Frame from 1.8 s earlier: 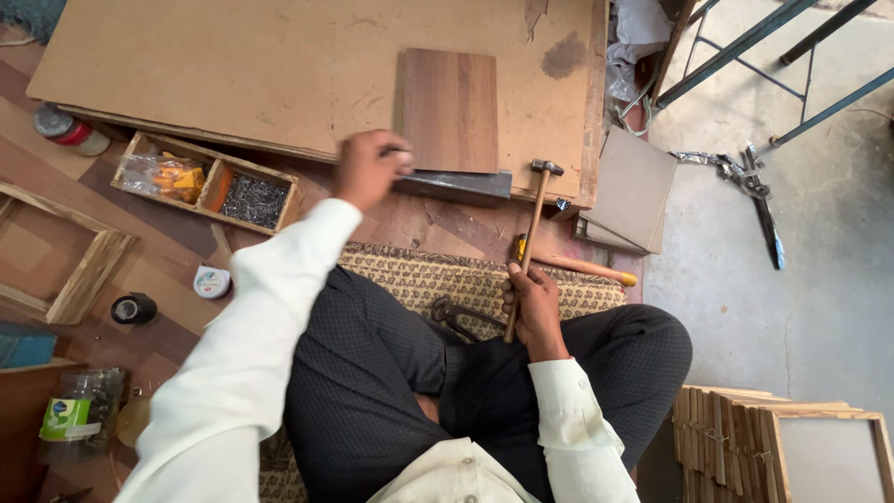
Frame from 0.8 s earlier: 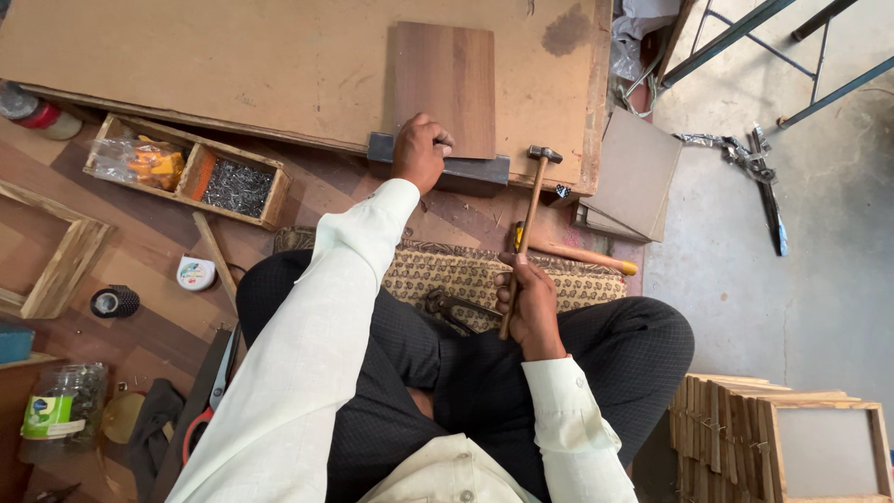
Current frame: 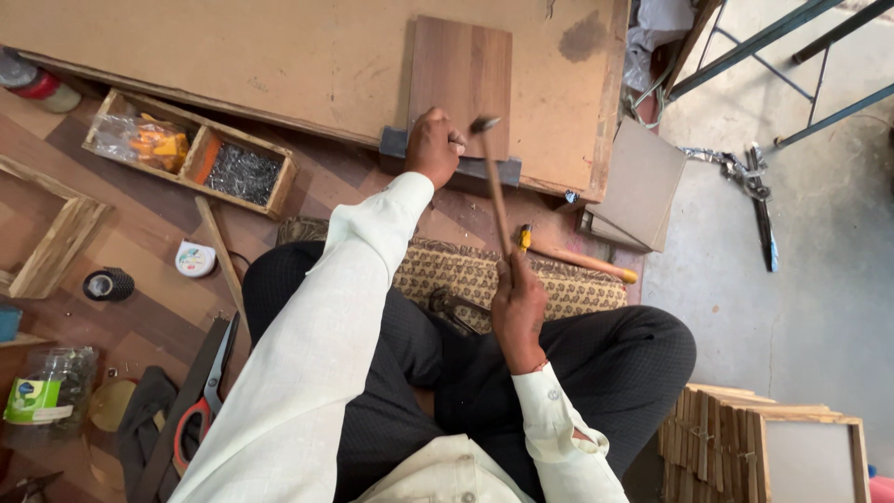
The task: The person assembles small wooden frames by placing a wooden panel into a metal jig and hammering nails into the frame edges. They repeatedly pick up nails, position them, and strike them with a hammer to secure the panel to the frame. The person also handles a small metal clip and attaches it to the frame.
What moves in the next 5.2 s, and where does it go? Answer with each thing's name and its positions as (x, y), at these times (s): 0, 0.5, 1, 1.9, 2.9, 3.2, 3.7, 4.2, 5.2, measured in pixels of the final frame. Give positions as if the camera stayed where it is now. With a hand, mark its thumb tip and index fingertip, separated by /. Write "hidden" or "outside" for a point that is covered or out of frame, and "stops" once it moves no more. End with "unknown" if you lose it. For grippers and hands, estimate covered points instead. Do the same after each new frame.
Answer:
small wooden-handled hammer: (497, 196) (494, 196) (510, 171) (500, 191) (536, 192) (550, 206) stops
brown wood-grain panel: (461, 87) (461, 87) (461, 87) (461, 87) (473, 73) (445, 89) (455, 120) (504, 154) (461, 129)
left hand: (456, 144)/(457, 144) (442, 138)/(450, 123) (449, 136)/(456, 120) (444, 139)/(452, 124) (425, 121)/(411, 103) (349, 116)/(352, 103) (334, 105)/(346, 102) (434, 86)/(397, 74) (250, 353)/(236, 361)
right hand: (504, 262)/(513, 245) (514, 251)/(523, 232) (520, 256)/(527, 237) (514, 259)/(522, 245) (528, 241)/(522, 237) (492, 236)/(513, 208) (475, 159)/(476, 149) (578, 175)/(568, 162) (500, 248)/(495, 246)

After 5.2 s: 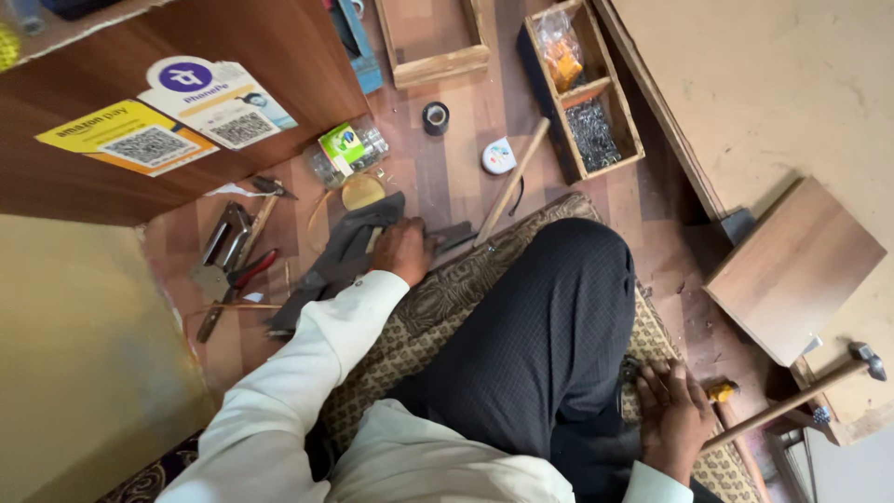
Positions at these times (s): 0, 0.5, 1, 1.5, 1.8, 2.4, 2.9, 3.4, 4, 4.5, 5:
small metal hanger clip: hidden hidden hidden hidden hidden hidden hidden hidden (425, 185) (518, 182) (679, 349)
left hand: (436, 241)/(421, 236) (377, 178)/(376, 128) (387, 189)/(376, 129) (390, 185)/(392, 136) (395, 185)/(398, 133) (412, 193)/(421, 159) (413, 181)/(419, 172) (418, 173)/(413, 168) (423, 176)/(420, 171) (510, 185)/(511, 183) (672, 347)/(677, 344)
right hand: (683, 371)/(673, 362) (675, 367)/(665, 359) (672, 365)/(662, 357) (670, 364)/(661, 357) (671, 363)/(662, 356) (668, 364)/(659, 358) (666, 362)/(657, 355) (664, 360)/(656, 354) (663, 360)/(655, 354) (665, 348)/(667, 336) (689, 359)/(695, 340)

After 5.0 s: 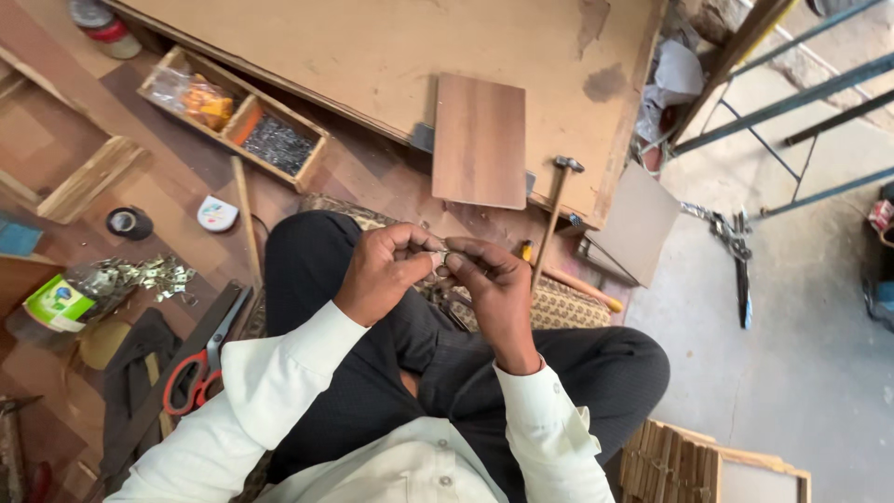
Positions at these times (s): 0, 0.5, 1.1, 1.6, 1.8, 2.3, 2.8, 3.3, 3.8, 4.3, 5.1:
small metal hanger clip: (441, 254) (460, 260) (461, 266) (463, 267) (466, 267) (467, 267) (467, 269) (468, 266) (466, 266) (484, 216) (486, 210)
left hand: (436, 258)/(439, 252) (449, 263)/(453, 253) (455, 264)/(456, 257) (457, 265)/(461, 259) (458, 263)/(464, 259) (464, 261)/(463, 255) (461, 263)/(458, 261) (464, 260)/(462, 264) (462, 261)/(455, 260) (471, 210)/(470, 195) (475, 204)/(475, 198)
right hand: (451, 256)/(447, 240) (469, 267)/(467, 255) (468, 274)/(463, 261) (468, 272)/(463, 265) (473, 272)/(466, 262) (471, 269)/(465, 265) (469, 274)/(462, 271) (473, 271)/(468, 263) (472, 271)/(466, 268) (496, 222)/(490, 218) (498, 210)/(492, 214)

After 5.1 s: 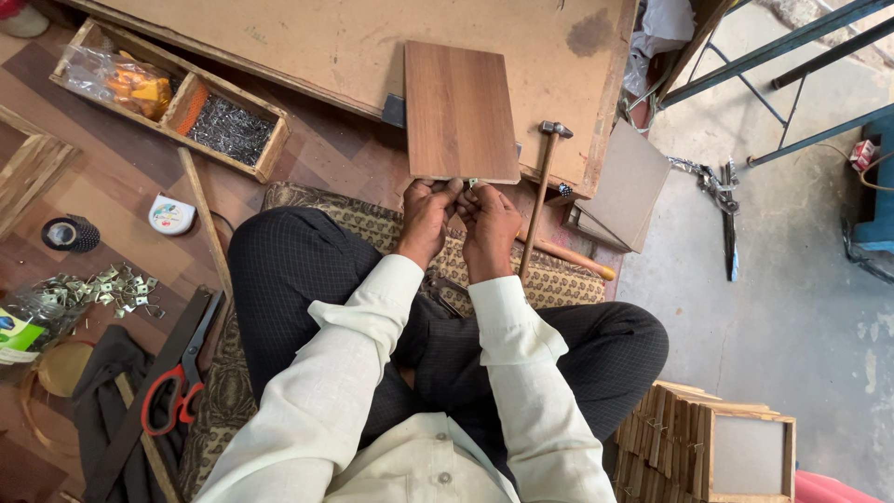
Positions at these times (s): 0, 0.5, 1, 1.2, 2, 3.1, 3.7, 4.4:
brown wood-grain panel: (461, 112) (458, 116) (459, 119) (459, 118) (457, 118) (465, 73) stops
small metal hanger clip: (469, 184) (464, 191) (462, 195) (460, 195) (462, 194) (454, 140) stops
left hand: (457, 179)/(456, 172) (457, 187)/(461, 184) (456, 195)/(461, 191) (456, 192)/(462, 190) (450, 193)/(452, 183) (371, 92)/(368, 74) (244, 142)/(251, 133) (248, 121)/(248, 121)
right hand: (481, 183)/(476, 187) (479, 195)/(470, 193) (470, 196)/(464, 195) (471, 194)/(464, 196) (471, 199)/(465, 196) (512, 235)/(541, 223) (488, 257)/(489, 249) (477, 245)/(477, 241)

